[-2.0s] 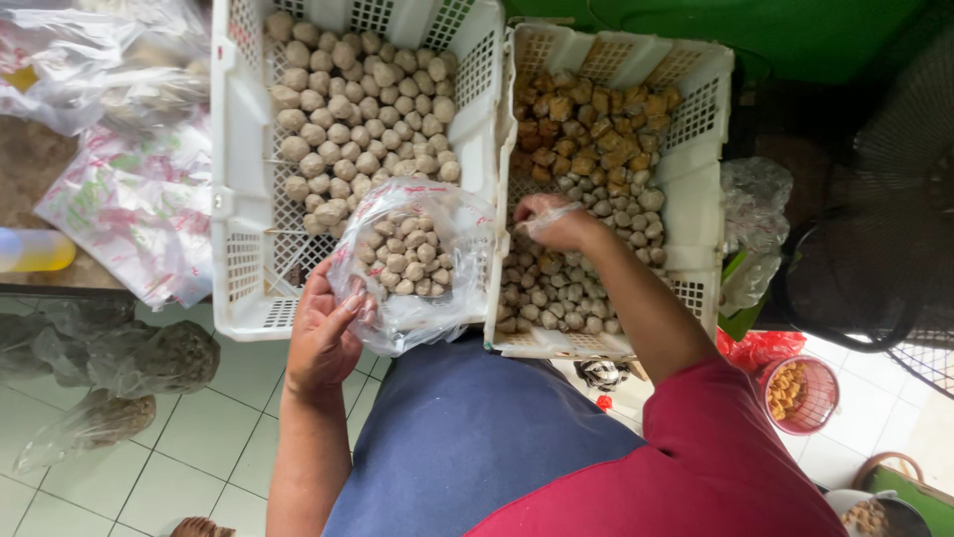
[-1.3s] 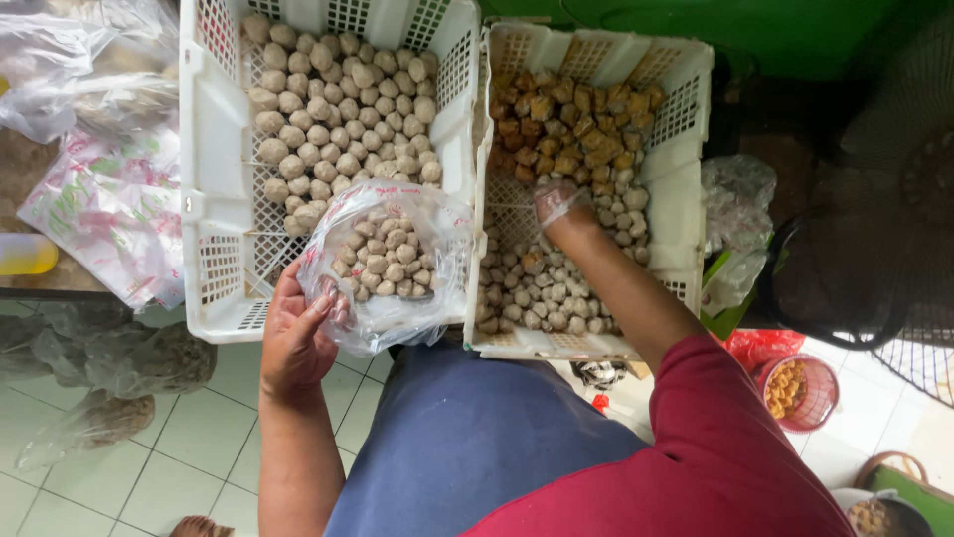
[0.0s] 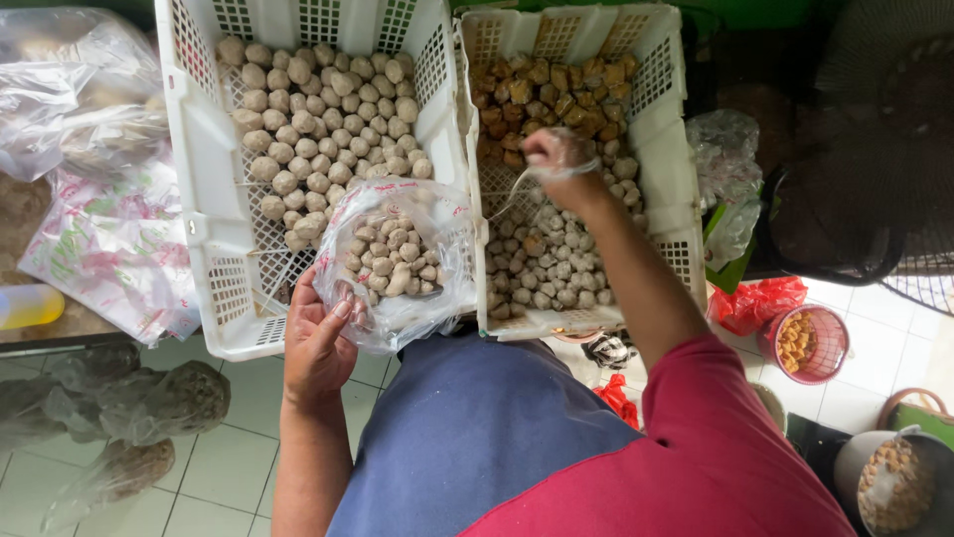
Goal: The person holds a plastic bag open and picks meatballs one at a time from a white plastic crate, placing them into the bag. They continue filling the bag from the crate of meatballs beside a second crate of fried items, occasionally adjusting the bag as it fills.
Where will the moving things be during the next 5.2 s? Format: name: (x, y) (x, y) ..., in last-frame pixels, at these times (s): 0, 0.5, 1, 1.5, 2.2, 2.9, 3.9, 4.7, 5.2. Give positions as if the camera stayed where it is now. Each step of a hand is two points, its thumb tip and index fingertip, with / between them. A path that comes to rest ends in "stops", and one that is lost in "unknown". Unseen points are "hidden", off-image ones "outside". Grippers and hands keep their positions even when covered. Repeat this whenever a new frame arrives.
left hand: (346, 304)/(328, 261) (345, 310)/(326, 267) (349, 309)/(332, 263) (355, 307)/(338, 259) (358, 309)/(343, 262) (351, 317)/(333, 272) (347, 307)/(329, 262) (355, 299)/(339, 251) (361, 298)/(343, 249)
right hand: (528, 167)/(517, 158) (530, 198)/(528, 194) (543, 200)/(531, 189) (494, 196)/(484, 174) (454, 246)/(446, 225) (494, 154)/(481, 121) (572, 150)/(569, 145) (515, 199)/(507, 179) (524, 218)/(518, 206)

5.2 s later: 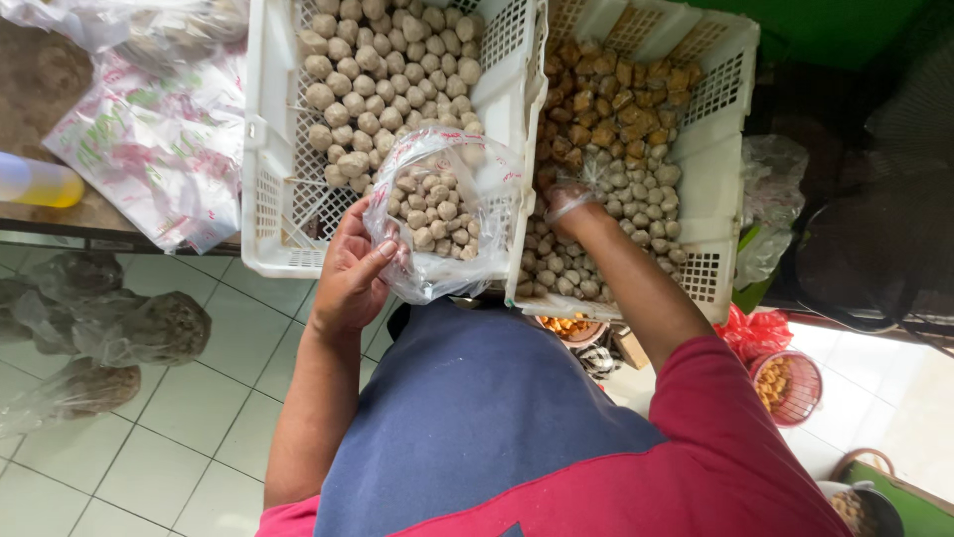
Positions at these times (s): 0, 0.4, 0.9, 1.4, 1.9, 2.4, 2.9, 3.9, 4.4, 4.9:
left hand: (390, 247)/(379, 195) (396, 251)/(385, 199) (388, 254)/(376, 203) (379, 252)/(366, 204) (374, 243)/(362, 195) (376, 246)/(369, 196) (378, 248)/(374, 198) (367, 252)/(360, 204) (363, 251)/(352, 203) (384, 248)/(374, 198)
right hand: (550, 209)/(546, 197) (541, 203)/(530, 187) (540, 213)/(535, 201) (539, 204)/(536, 194) (540, 218)/(538, 204) (591, 218)/(581, 208) (593, 229)/(584, 223) (527, 191)/(517, 184) (578, 174)/(572, 162) (530, 229)/(521, 202)

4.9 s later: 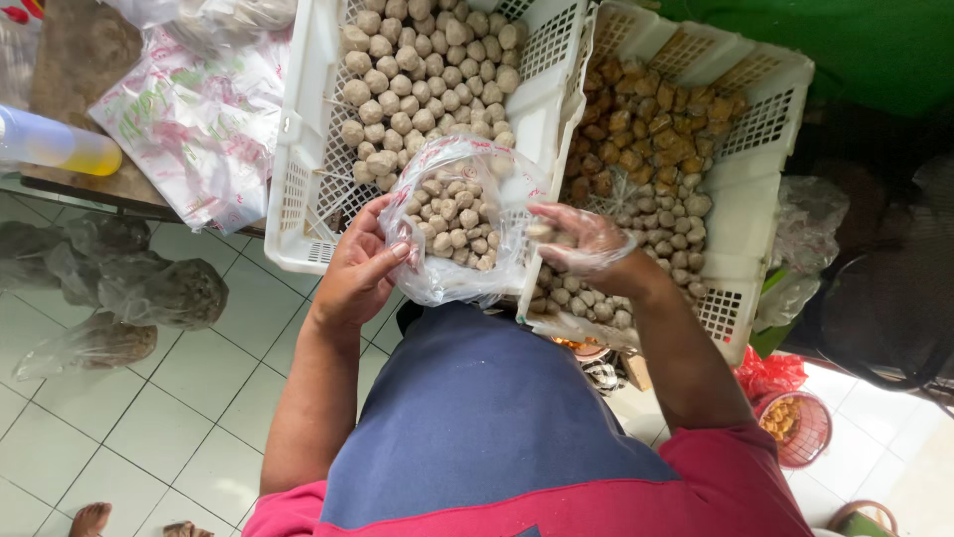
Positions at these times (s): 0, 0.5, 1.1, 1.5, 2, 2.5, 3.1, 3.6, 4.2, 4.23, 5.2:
left hand: (403, 249)/(398, 197) (408, 253)/(407, 199) (392, 253)/(393, 199) (387, 254)/(384, 200) (382, 253)/(376, 200) (392, 253)/(389, 199) (394, 257)/(392, 201) (385, 255)/(383, 200) (380, 253)/(375, 202) (382, 252)/(377, 200) (401, 253)/(400, 197)
right hand: (550, 244)/(544, 215) (640, 219)/(627, 209) (627, 221)/(622, 215) (603, 221)/(603, 207) (606, 207)/(603, 200) (580, 218)/(580, 210) (605, 237)/(598, 237) (588, 249)/(579, 244) (614, 211)/(613, 208) (615, 210)/(613, 205) (628, 263)/(626, 244)

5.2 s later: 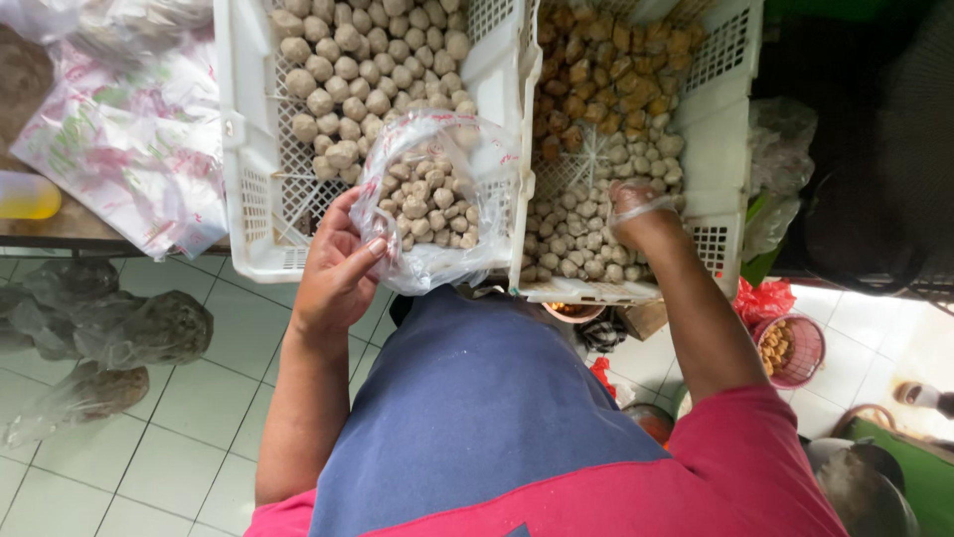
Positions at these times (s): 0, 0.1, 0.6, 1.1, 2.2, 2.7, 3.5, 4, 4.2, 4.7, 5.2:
left hand: (379, 245)/(368, 188) (377, 244)/(364, 187) (369, 246)/(356, 190) (377, 244)/(360, 187) (378, 242)/(362, 188) (405, 241)/(392, 186) (383, 247)/(369, 188) (364, 249)/(353, 190) (366, 246)/(356, 187) (378, 248)/(368, 187) (384, 249)/(376, 189)
right hand: (610, 217)/(605, 199) (583, 214)/(586, 189) (603, 212)/(591, 202) (609, 213)/(601, 209) (559, 200)/(552, 173) (572, 211)/(569, 206) (575, 196)/(572, 191) (559, 201)/(550, 176) (608, 237)/(611, 228) (566, 216)/(560, 182) (630, 252)/(626, 239)

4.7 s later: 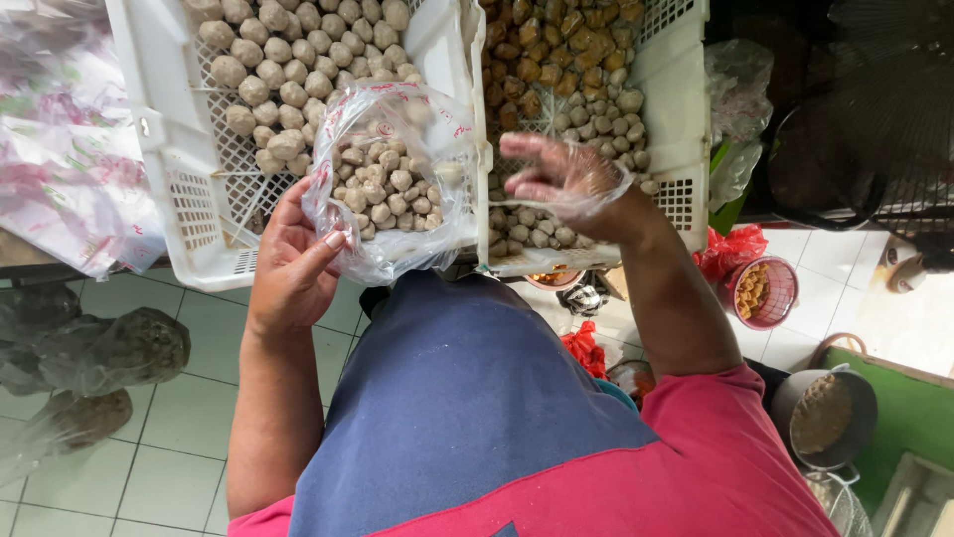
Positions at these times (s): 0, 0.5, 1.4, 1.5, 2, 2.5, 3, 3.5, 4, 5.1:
left hand: (339, 240)/(320, 178) (346, 241)/(329, 178) (328, 246)/(309, 185) (326, 243)/(308, 180) (330, 235)/(311, 174) (330, 236)/(311, 175) (333, 238)/(314, 175) (320, 246)/(300, 186) (343, 235)/(317, 177) (343, 241)/(322, 180)
right hand: (531, 186)/(521, 151) (601, 216)/(597, 202) (572, 203)/(561, 197) (532, 197)/(524, 171) (561, 204)/(554, 199) (530, 184)/(521, 181) (550, 207)/(532, 188) (530, 134)/(524, 130) (587, 128)/(585, 126) (573, 184)/(563, 165)

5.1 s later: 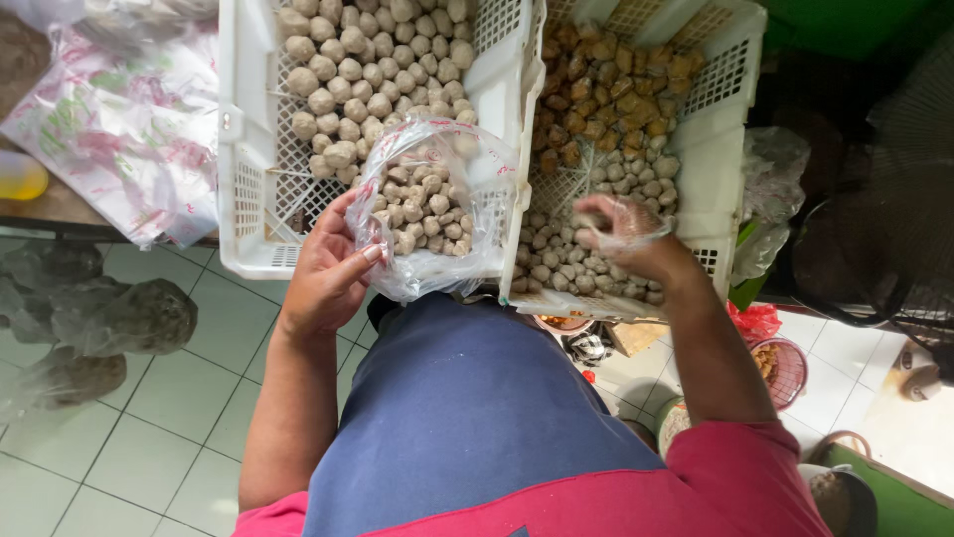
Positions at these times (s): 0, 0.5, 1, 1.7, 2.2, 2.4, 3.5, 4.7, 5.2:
right hand: (599, 234)/(593, 215) (622, 209)/(617, 204) (575, 211)/(565, 184) (580, 229)/(575, 206) (618, 199)/(610, 186) (570, 210)/(566, 197) (559, 206)/(550, 181) (593, 201)/(583, 190) (528, 182)/(517, 161)

